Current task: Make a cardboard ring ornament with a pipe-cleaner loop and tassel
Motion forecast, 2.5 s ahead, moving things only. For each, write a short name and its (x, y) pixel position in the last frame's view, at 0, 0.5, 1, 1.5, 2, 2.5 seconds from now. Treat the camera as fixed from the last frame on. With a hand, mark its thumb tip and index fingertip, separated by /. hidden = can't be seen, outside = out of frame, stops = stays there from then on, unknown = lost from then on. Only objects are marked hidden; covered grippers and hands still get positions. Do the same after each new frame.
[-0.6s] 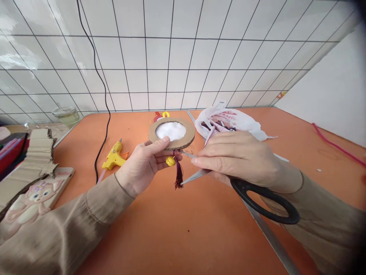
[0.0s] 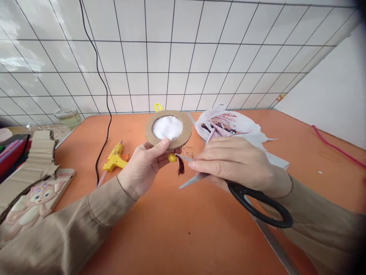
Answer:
black-handled scissors: (230, 182) (205, 183) (206, 184) (235, 186) (226, 187) (217, 181)
left hand: (173, 136)/(176, 141) (168, 138)/(179, 142) (166, 138)/(176, 140) (171, 136)/(175, 142) (171, 135)/(177, 143) (167, 133)/(174, 140)
right hand: (197, 167)/(190, 174) (182, 166)/(183, 149) (185, 163)/(182, 150) (201, 169)/(198, 167) (199, 168)/(194, 174) (193, 166)/(187, 171)

